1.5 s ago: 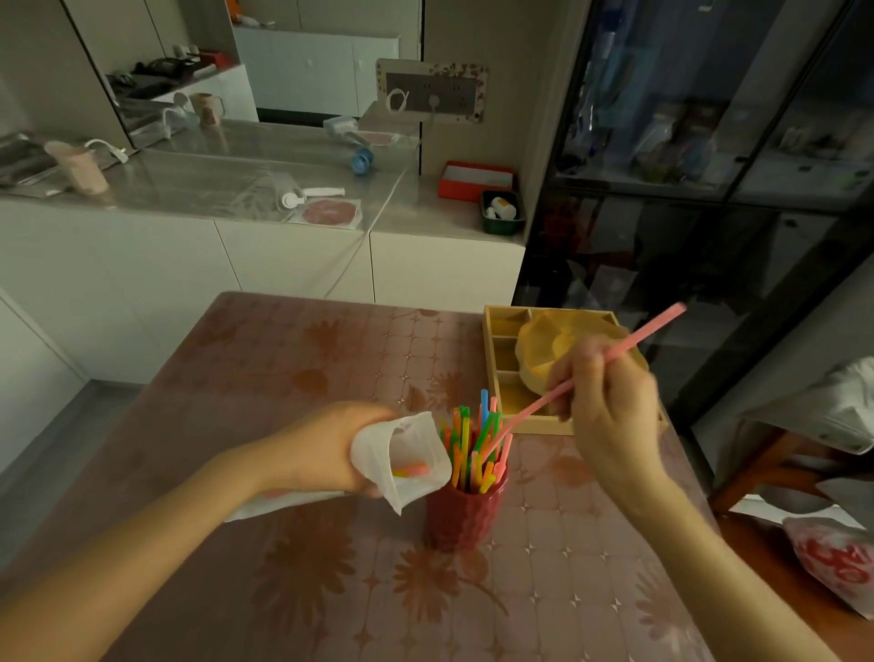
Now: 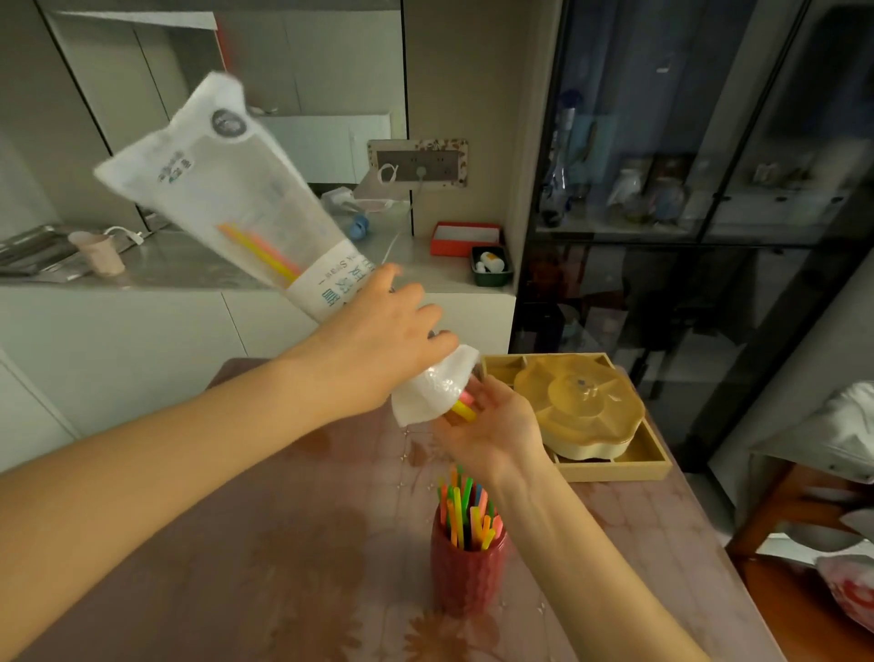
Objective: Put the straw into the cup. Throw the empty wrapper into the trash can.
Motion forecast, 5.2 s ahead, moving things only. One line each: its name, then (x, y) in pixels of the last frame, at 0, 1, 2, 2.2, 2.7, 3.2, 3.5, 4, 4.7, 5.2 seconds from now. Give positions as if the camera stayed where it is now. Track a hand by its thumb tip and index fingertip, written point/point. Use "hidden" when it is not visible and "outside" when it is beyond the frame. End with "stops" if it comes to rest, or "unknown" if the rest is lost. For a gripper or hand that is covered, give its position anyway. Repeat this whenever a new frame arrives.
bunch of yellow, orange and pink straws: (341, 317) (564, 394) (490, 467) (485, 475) hidden hidden hidden hidden hidden hidden
white plastic straw wrapper: (287, 248) (362, 487) (349, 508) (354, 505) (359, 500) (347, 488) (370, 478) (671, 503) outside outside
left hand: (392, 344)/(445, 332) (405, 507)/(403, 460) (391, 545)/(400, 484) (395, 542)/(408, 481) (405, 530)/(409, 476) (380, 557)/(371, 419) (408, 524)/(410, 417) (661, 536)/(655, 397) outside outside
right hand: (471, 376)/(444, 363) (644, 301)/(615, 347) (464, 423)/(475, 471) (451, 443)/(459, 428) (431, 437)/(423, 442) (471, 419)/(441, 414) (388, 511)/(430, 389) outside outside outside

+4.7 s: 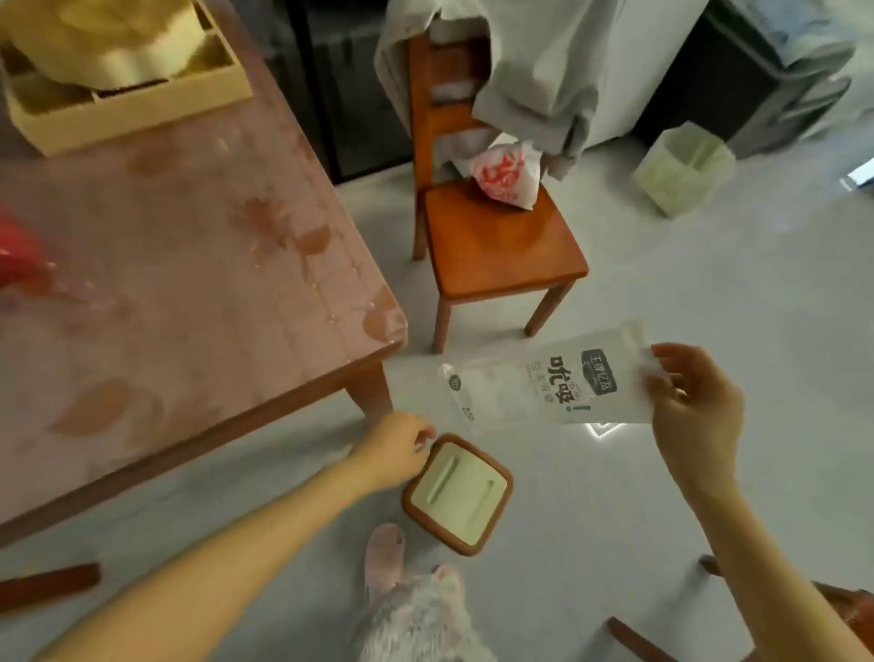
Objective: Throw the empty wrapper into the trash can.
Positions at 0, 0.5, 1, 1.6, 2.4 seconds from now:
white plastic straw wrapper: (526, 385) (477, 425) (439, 463) (429, 485) hidden
cream trash can swing lid: (459, 493) (461, 490) (474, 506) (460, 517) (475, 511)
left hand: (423, 441)/(432, 434) (455, 506)/(441, 491) (455, 522)/(442, 506) (432, 514)/(430, 504) (409, 506)/(411, 505)
right hand: (653, 379)/(644, 350) (527, 412)/(516, 403) (464, 440)/(443, 445) (442, 469)/(443, 470) (421, 488)/(423, 478)

